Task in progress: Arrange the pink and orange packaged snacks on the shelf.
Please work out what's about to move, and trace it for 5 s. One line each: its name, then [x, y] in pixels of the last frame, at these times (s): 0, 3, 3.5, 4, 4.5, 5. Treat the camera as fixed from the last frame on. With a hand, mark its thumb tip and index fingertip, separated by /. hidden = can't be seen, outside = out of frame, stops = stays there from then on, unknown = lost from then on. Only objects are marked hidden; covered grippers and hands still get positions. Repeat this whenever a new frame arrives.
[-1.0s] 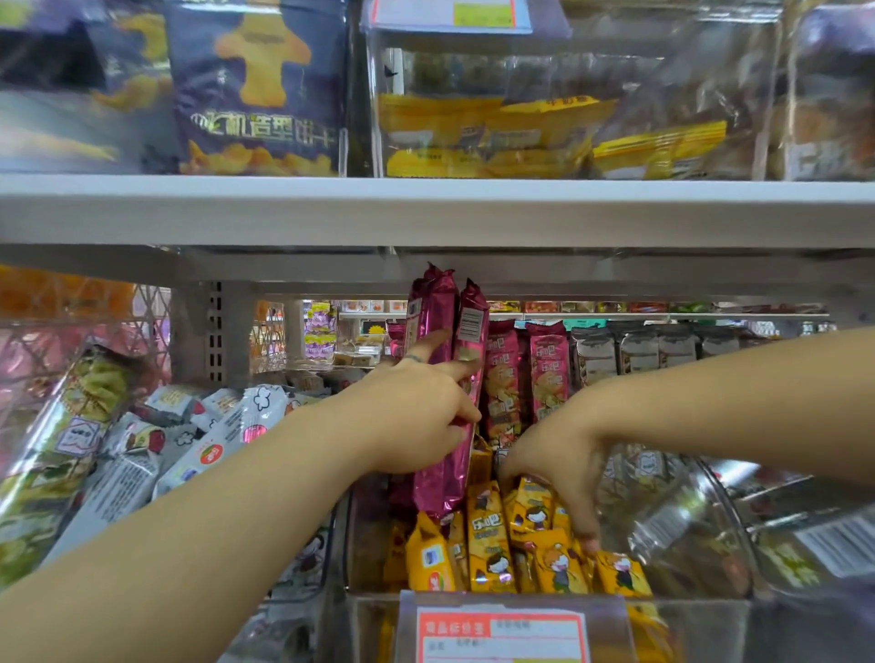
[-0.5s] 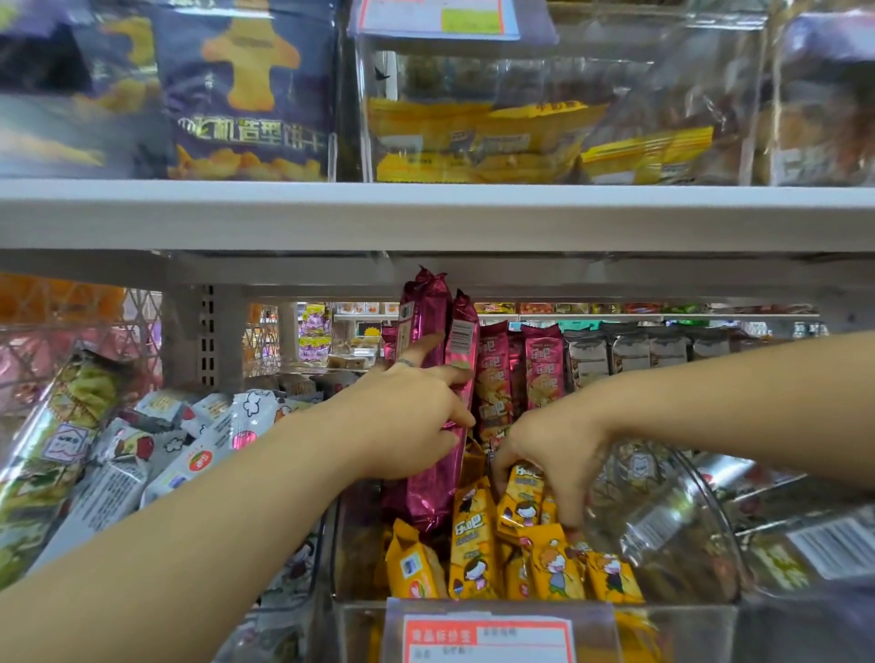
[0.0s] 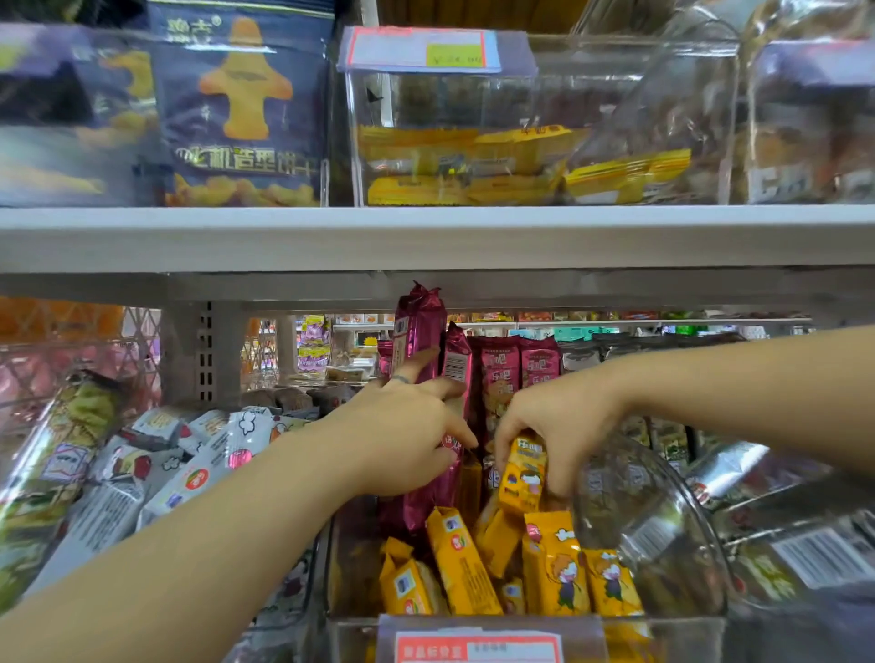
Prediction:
bunch of long pink snack packs: [432, 390] [466, 416] stops
bunch of orange snack packs: [520, 481] [509, 433] hidden outside outside outside
left hand: [460, 442]/[491, 435] [444, 346]/[506, 360] unknown
right hand: [558, 496]/[512, 478] [566, 572]/[469, 413] unknown

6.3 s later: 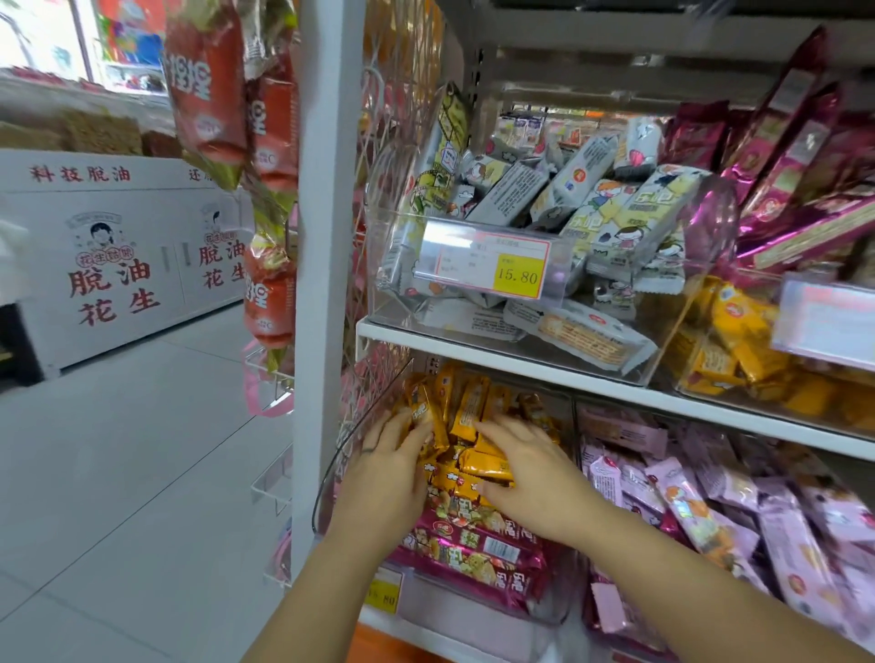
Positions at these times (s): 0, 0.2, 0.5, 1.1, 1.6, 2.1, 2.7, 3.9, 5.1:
bunch of long pink snack packs: [786, 178] [786, 178] [786, 178] [780, 202] [726, 211] [743, 215] [837, 192] [841, 222] outside
bunch of orange snack packs: [462, 427] [496, 447] stops
bunch of orange snack packs: hidden hidden hidden hidden hidden hidden [781, 243] [789, 253] [552, 439]
left hand: [420, 463]/[433, 411] [469, 451]/[494, 420] [696, 331]/[734, 311] [799, 181]/[825, 178] [812, 166]/[789, 137] [812, 166]/[819, 172] outside [769, 236]/[784, 218] [532, 443]/[537, 401]
right hand: [470, 476]/[466, 409] [502, 494]/[485, 448] [786, 440]/[761, 406] outside/[858, 220] [811, 203]/[805, 188] [785, 190]/[782, 182] outside outside [635, 529]/[609, 484]

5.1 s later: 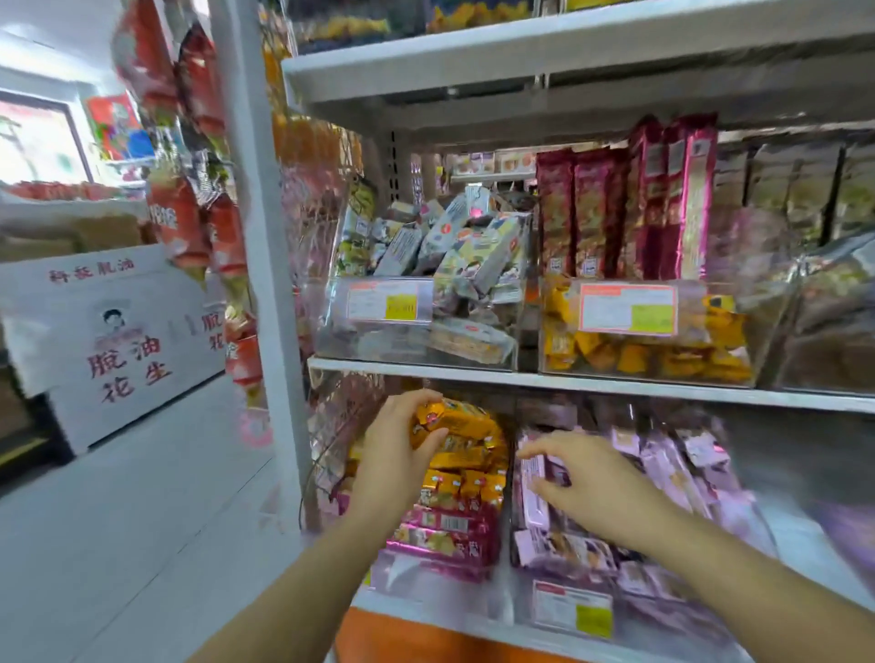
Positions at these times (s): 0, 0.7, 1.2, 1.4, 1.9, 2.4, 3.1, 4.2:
bunch of orange snack packs: [454, 421] [461, 421] [478, 425] stops
bunch of orange snack packs: hidden hidden hidden hidden [551, 271] [553, 255] [575, 176] [517, 144]
left hand: [445, 428]/[444, 396] [488, 445]/[498, 413] [529, 256]/[549, 249] [540, 214]/[553, 214] [542, 208]/[560, 216] [545, 210]/[562, 219] [552, 206]/[568, 181] [519, 223]/[492, 143]
right hand: [522, 478]/[508, 449] [544, 464]/[524, 439] [606, 246]/[593, 232] [569, 252]/[558, 226] [546, 298]/[539, 302] [549, 270]/[551, 263] [562, 220]/[550, 172] [562, 309]/[538, 265]

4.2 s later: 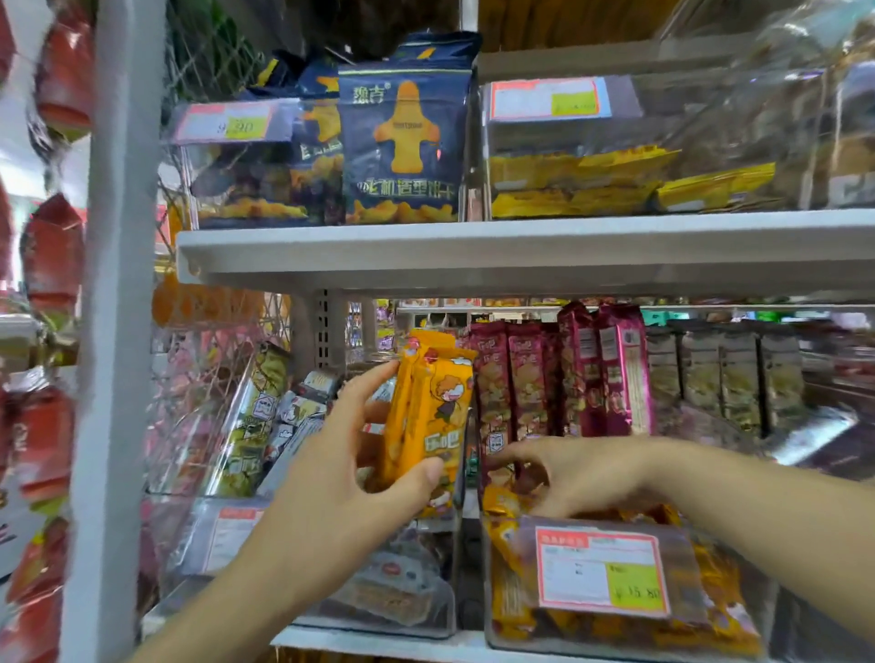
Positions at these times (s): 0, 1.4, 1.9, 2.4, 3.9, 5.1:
bunch of orange snack packs: [428, 417] outside outside outside stops
bunch of orange snack packs: [526, 503] outside outside outside stops
bunch of orange snack packs: [684, 595] [684, 595] [684, 595] [684, 595] [636, 555] [642, 532]
left hand: [446, 463]/[413, 351] outside outside outside [686, 540]/[652, 493] [679, 539]/[699, 476]
right hand: [510, 536]/[477, 459] outside outside outside [745, 525]/[729, 457] [745, 531]/[744, 480]

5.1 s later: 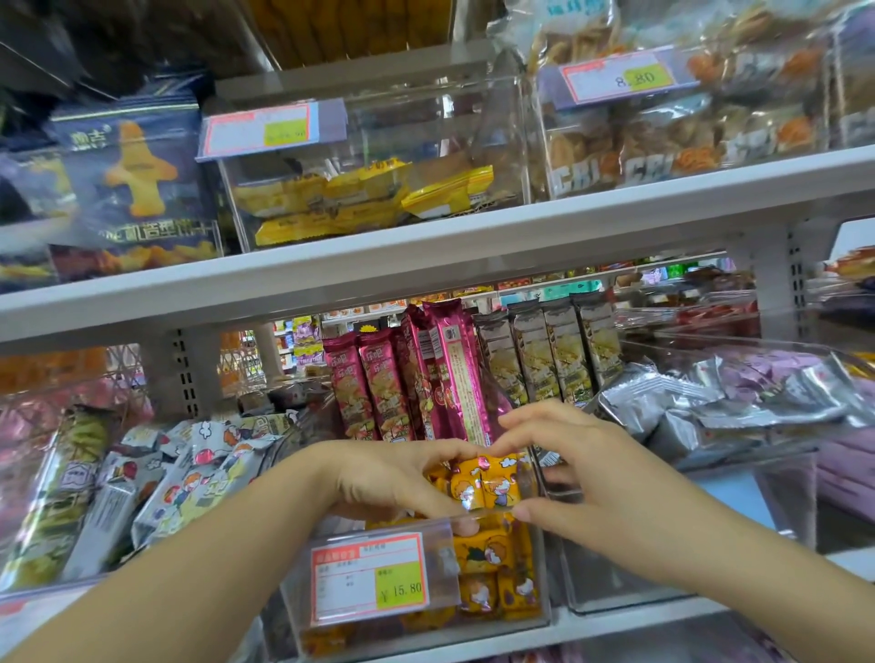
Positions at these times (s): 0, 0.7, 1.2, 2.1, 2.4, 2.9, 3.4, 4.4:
bunch of orange snack packs: [481, 513] [470, 508] [454, 495] [313, 431] outside outside outside outside
left hand: [473, 521]/[498, 455] [440, 542]/[485, 489] [448, 511]/[473, 463] [305, 402]/[305, 353] [9, 608]/outside outside outside outside
right hand: [495, 507]/[474, 464] [474, 545]/[436, 441] [474, 459]/[467, 459] [429, 357]/[415, 360] [270, 499]/[235, 517] outside outside outside

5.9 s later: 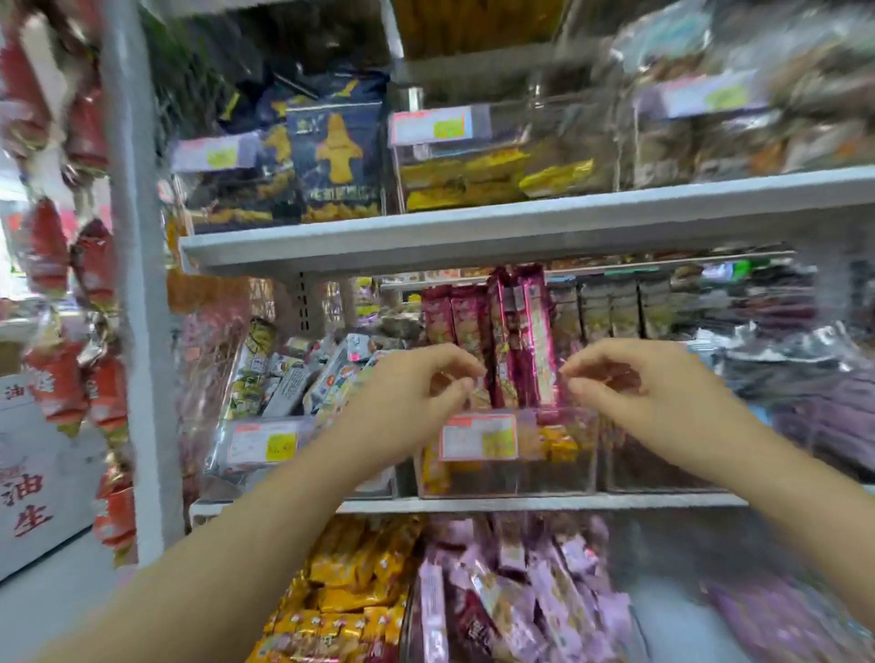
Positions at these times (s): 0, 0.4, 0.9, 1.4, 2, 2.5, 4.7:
pair of orange snack packs: [558, 442] [558, 442] [558, 442] [544, 451] [533, 402] [510, 359] [357, 434]
orange snack pack: [435, 472] [435, 472] [435, 472] [435, 472] [435, 472] [435, 472] [434, 436]
left hand: [472, 377]/[488, 375] [547, 390]/[566, 391] [532, 439]/[572, 432] [542, 428]/[558, 430] [552, 419]/[554, 402] [523, 350]/[525, 337] [300, 416]/[336, 402]
right hand: [567, 389]/[555, 384] [575, 378]/[558, 357] [593, 370]/[572, 356] [594, 372]/[572, 365] [591, 374]/[571, 367] [578, 382]/[557, 366] [431, 437]/[420, 416]

